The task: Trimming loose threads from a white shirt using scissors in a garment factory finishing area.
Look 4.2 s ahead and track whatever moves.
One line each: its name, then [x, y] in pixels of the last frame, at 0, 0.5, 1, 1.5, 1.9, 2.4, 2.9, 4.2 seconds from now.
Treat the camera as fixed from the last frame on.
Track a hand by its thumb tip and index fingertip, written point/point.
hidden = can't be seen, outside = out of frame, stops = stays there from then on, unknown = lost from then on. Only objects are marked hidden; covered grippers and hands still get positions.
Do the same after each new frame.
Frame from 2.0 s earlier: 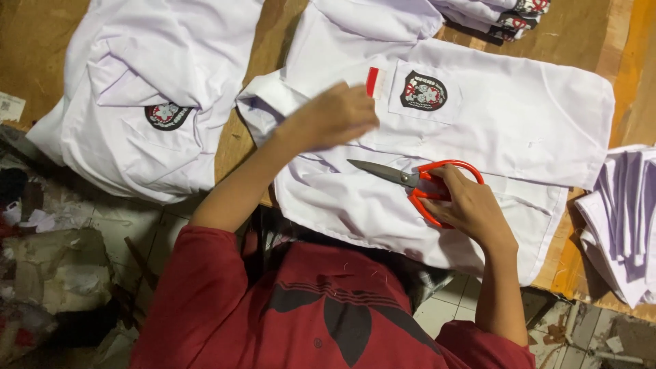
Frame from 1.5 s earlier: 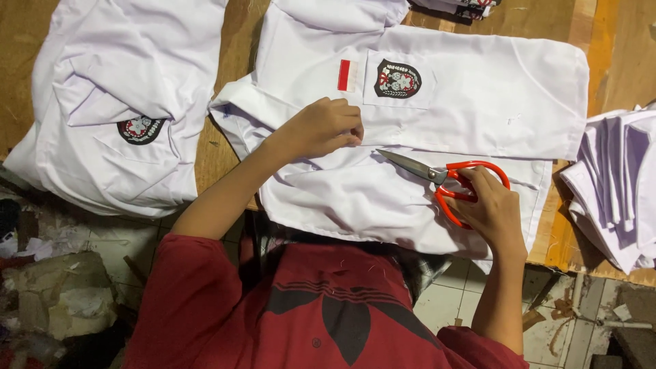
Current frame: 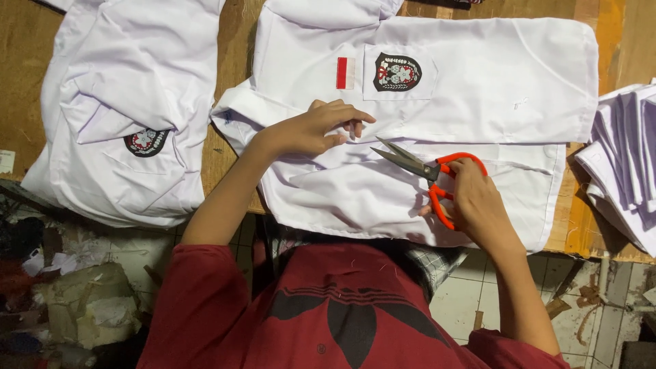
red-handled scissors: [430, 171] [411, 176] [407, 168] [405, 166] [404, 167] [432, 169] [479, 160] [446, 164]
left hand: [344, 141]/[371, 122] [344, 140]/[372, 115] [342, 142]/[372, 117] [342, 142]/[372, 117] [342, 145]/[373, 119] [363, 140]/[360, 127] [328, 141]/[342, 127] [392, 127]/[393, 113]
right hand: [436, 201]/[449, 169] [410, 199]/[428, 174] [407, 191]/[422, 164] [408, 190]/[420, 163] [407, 189]/[420, 163] [441, 187]/[454, 163] [484, 179]/[507, 156] [453, 191]/[470, 164]

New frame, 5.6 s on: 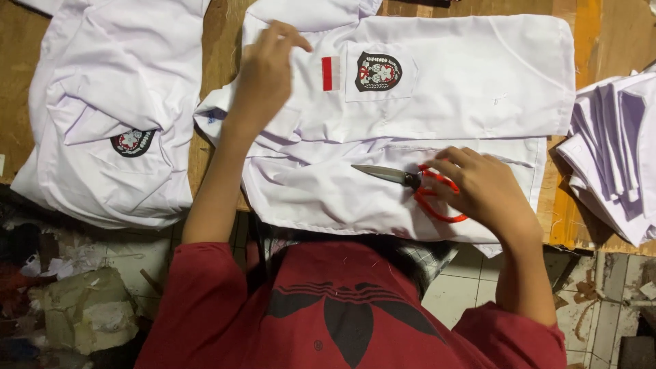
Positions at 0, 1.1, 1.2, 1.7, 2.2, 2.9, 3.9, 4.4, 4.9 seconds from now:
red-handled scissors: [412, 180] [412, 178] [412, 178] [412, 178] [412, 178] [419, 182] [475, 168] [465, 184] [459, 178]
white shirt with badge and flag patch: [392, 128] [376, 128] [378, 127] [380, 124] [375, 120] [375, 120] [375, 119] [381, 117] [382, 117]
left hand: [272, 66]/[304, 52] [241, 46]/[246, 26] [239, 46]/[244, 27] [225, 38]/[238, 1] [253, 30]/[273, 14] [388, 138]/[381, 118] [397, 131]/[390, 126] [416, 122]/[408, 126] [415, 130]/[411, 128]
right hand: [426, 184]/[427, 167] [282, 74]/[279, 72] [280, 81]/[273, 63] [350, 70]/[353, 72] [504, 133]/[493, 121] [435, 208]/[443, 177] [467, 195]/[496, 168] [457, 205]/[487, 185] [452, 198]/[481, 180]

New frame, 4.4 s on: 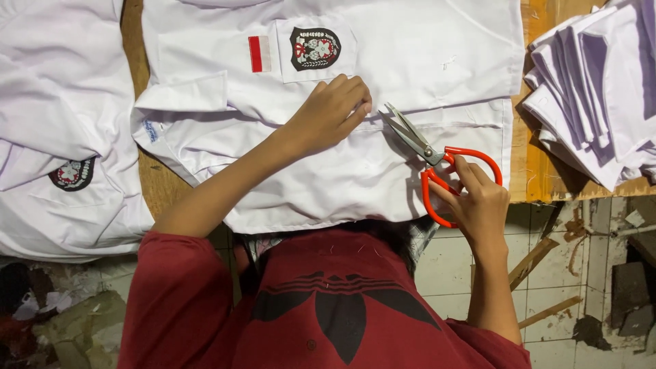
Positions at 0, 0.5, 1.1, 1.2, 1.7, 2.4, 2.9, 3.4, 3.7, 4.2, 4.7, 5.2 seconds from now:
red-handled scissors: [434, 158] [426, 153] [425, 150] [426, 150] [404, 129] [379, 126] [377, 123] [413, 123] [487, 123] [503, 139] [467, 145] [390, 154]
white shirt with badge and flag patch: [333, 106] [335, 105] [331, 106] [331, 106] [327, 104] [320, 106] [318, 107] [325, 104] [335, 105] [335, 106] [329, 104] [329, 104]
left hand: [369, 105]/[363, 110] [371, 114]/[367, 111] [369, 115]/[366, 114] [369, 115]/[366, 114] [326, 65]/[327, 70] [330, 85]/[330, 91] [328, 85]/[328, 90] [319, 103]/[312, 115] [349, 120]/[342, 117] [416, 118]/[444, 90] [396, 156]/[410, 121] [265, 66]/[273, 66]
right hand: [427, 182]/[453, 158] [421, 176]/[446, 154] [424, 176]/[446, 152] [425, 175]/[446, 152] [425, 162]/[416, 126] [397, 152]/[398, 124] [400, 147]/[408, 131] [420, 151]/[434, 124] [475, 156]/[505, 129] [470, 172]/[514, 144] [464, 177]/[487, 145] [418, 198]/[408, 144]

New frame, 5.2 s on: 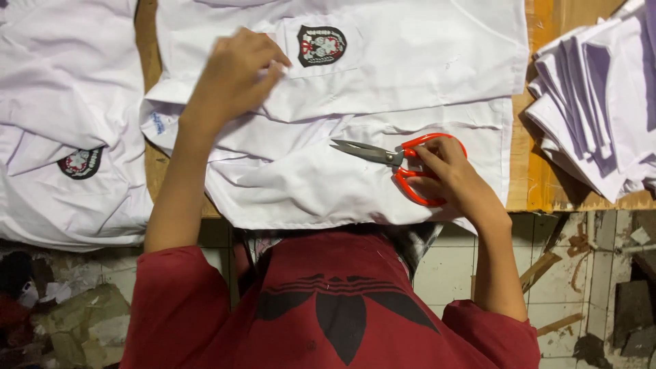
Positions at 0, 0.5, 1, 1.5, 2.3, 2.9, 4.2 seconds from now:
left hand: [276, 67]/[285, 68] [207, 109]/[218, 81] [207, 105]/[205, 116] [173, 123]/[171, 131] [207, 121]/[195, 135] [231, 110]/[201, 131] [342, 116]/[361, 91]
right hand: [422, 203]/[414, 149] [375, 137]/[375, 127] [264, 132]/[270, 127] [235, 96]/[236, 95] [293, 80]/[295, 78] [415, 58]/[409, 54] [443, 69]/[440, 67]

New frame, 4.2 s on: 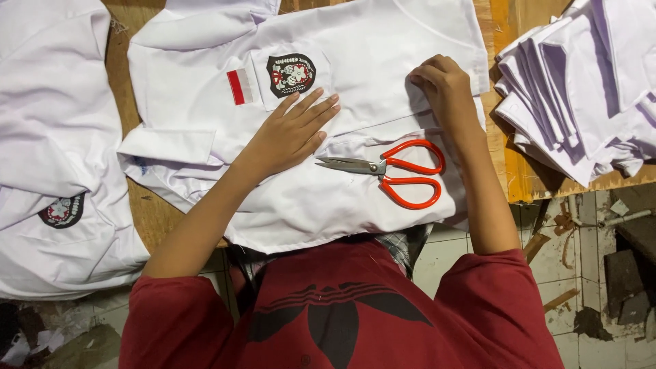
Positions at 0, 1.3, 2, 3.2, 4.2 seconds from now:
red-handled scissors: [379, 168] [379, 168] [381, 168] [493, 88] [512, 138]
white shirt with badge and flag patch: [313, 125] [313, 125] [313, 125] [313, 125] [331, 128]
left hand: [324, 133]/[339, 107] [347, 143]/[346, 137] [333, 135]/[328, 132] [251, 168]/[263, 162] [429, 101]/[429, 100]
right hand: [415, 78]/[412, 76] [492, 139]/[501, 147] [393, 187]/[397, 159] [482, 114]/[500, 106] [501, 159]/[525, 143]

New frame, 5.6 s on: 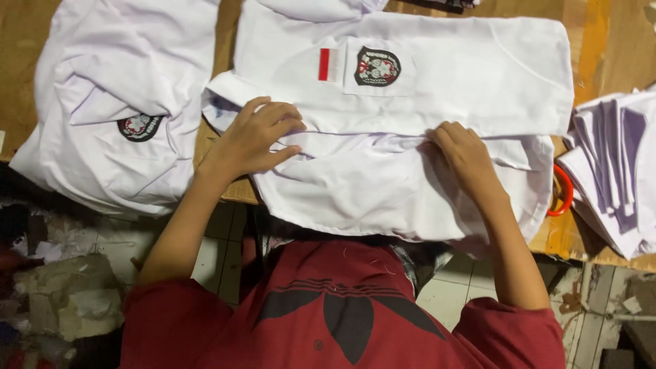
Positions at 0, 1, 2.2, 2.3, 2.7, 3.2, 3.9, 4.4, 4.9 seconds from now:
red-handled scissors: [543, 179] [543, 179] [543, 179] [543, 179] [543, 179] [534, 170] [533, 181] [556, 199] [398, 70]
white shirt with badge and flag patch: [390, 128] [388, 126] [386, 129] [385, 127] [381, 125] [380, 120] [386, 124] [368, 123] [388, 135]
left hand: [301, 149]/[298, 130] [278, 43]/[283, 39] [354, 146]/[375, 121] [347, 152]/[362, 119] [430, 179]/[436, 171] [503, 232]/[527, 230] [501, 210]/[504, 212] [483, 225]/[509, 230] [287, 58]/[296, 57]
right hand: [430, 143]/[429, 138] [481, 136]/[490, 110] [420, 161]/[421, 128] [435, 162]/[439, 132] [517, 173]/[518, 162] [519, 195]/[541, 176] [513, 201]/[543, 201] [534, 222]/[565, 208] [395, 114]/[426, 57]

